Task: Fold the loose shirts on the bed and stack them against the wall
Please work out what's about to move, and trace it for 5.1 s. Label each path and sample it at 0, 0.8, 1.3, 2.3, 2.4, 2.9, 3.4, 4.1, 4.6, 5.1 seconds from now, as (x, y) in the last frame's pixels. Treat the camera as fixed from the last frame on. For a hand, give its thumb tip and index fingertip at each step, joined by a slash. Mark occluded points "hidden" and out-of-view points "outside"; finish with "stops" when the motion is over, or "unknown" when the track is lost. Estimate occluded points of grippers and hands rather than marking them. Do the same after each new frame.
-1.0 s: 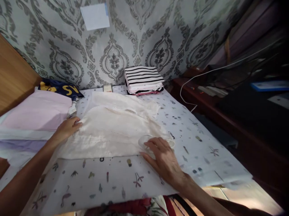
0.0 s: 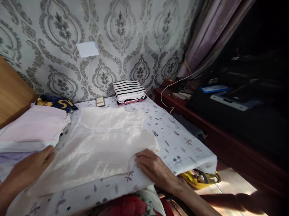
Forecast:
cream sleeveless satin top: (103, 145) (102, 141) (111, 142) (114, 146) (114, 146) (114, 146) (114, 146) (107, 141) (112, 142) (111, 141)
left hand: (56, 155)/(53, 159) (136, 128)/(138, 125) (118, 107)/(118, 105) (112, 116)/(112, 111) (102, 114)/(101, 110) (90, 112)/(89, 109) (91, 112)/(90, 109) (119, 111)/(121, 109) (142, 110)/(140, 110) unknown
right hand: (139, 163)/(134, 163) (159, 129)/(157, 134) (148, 112)/(145, 113) (121, 114)/(119, 112) (119, 115)/(118, 112) (123, 112)/(123, 111) (119, 113)/(122, 110) (150, 111)/(146, 108) (147, 116)/(147, 113) (150, 112)/(147, 114)

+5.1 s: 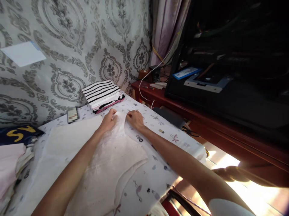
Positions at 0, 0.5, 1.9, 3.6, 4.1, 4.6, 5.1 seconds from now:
cream sleeveless satin top: (93, 163) (89, 171) (96, 159) (89, 166) (89, 166) (90, 161) (84, 166)
right hand: (129, 115)/(126, 117) (130, 117)/(126, 113) (148, 152)/(142, 141) (90, 153)/(90, 151) (94, 126)/(92, 126) (100, 119)/(97, 117) (101, 121)/(99, 122)

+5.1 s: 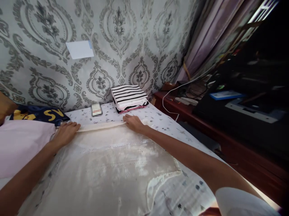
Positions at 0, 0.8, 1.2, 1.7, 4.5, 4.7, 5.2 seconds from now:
cream sleeveless satin top: (105, 161) (104, 166) (106, 161) (108, 163) (109, 157) (112, 156) (113, 156)
right hand: (128, 121)/(124, 121) (119, 122)/(120, 123) (113, 129)/(115, 121) (123, 129)/(124, 119) (134, 170)/(139, 174) (134, 168)/(139, 171) (126, 178)/(118, 165)

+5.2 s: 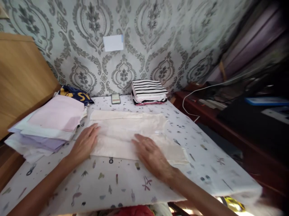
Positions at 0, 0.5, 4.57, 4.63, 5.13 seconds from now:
cream sleeveless satin top: (129, 135) (129, 135) (127, 123) (129, 120) (130, 134)
left hand: (97, 137)/(100, 129) (101, 143)/(104, 131) unknown
right hand: (138, 151)/(133, 141) (138, 164)/(136, 142) (166, 110)/(168, 111) (169, 108)/(172, 109) (159, 119)/(157, 113)

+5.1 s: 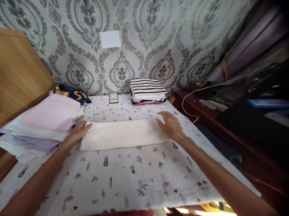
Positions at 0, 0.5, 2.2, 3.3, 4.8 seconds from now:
cream sleeveless satin top: (126, 134) (126, 134) (123, 136) (140, 129) (140, 133)
left hand: (92, 123)/(90, 124) (110, 135)/(108, 124) unknown
right hand: (156, 119)/(154, 114) (142, 126)/(143, 117) (136, 114)/(125, 115) (150, 117)/(149, 114) (148, 117)/(145, 114)

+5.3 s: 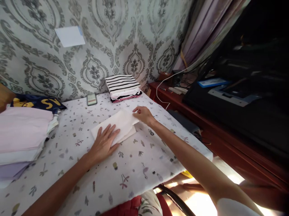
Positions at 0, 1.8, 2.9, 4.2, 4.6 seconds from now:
cream sleeveless satin top: (117, 125) (121, 81) (118, 81) stops
pink cartoon-print T-shirt: (23, 129) (23, 129) outside (137, 162) (94, 148)
left hand: (119, 142)/(120, 131) (117, 84)/(114, 80) (49, 123)/(51, 126) (46, 153)/(50, 152) (35, 114)/(39, 112)
right hand: (133, 115)/(132, 114) (118, 82)/(118, 77) (94, 127)/(87, 119) unknown

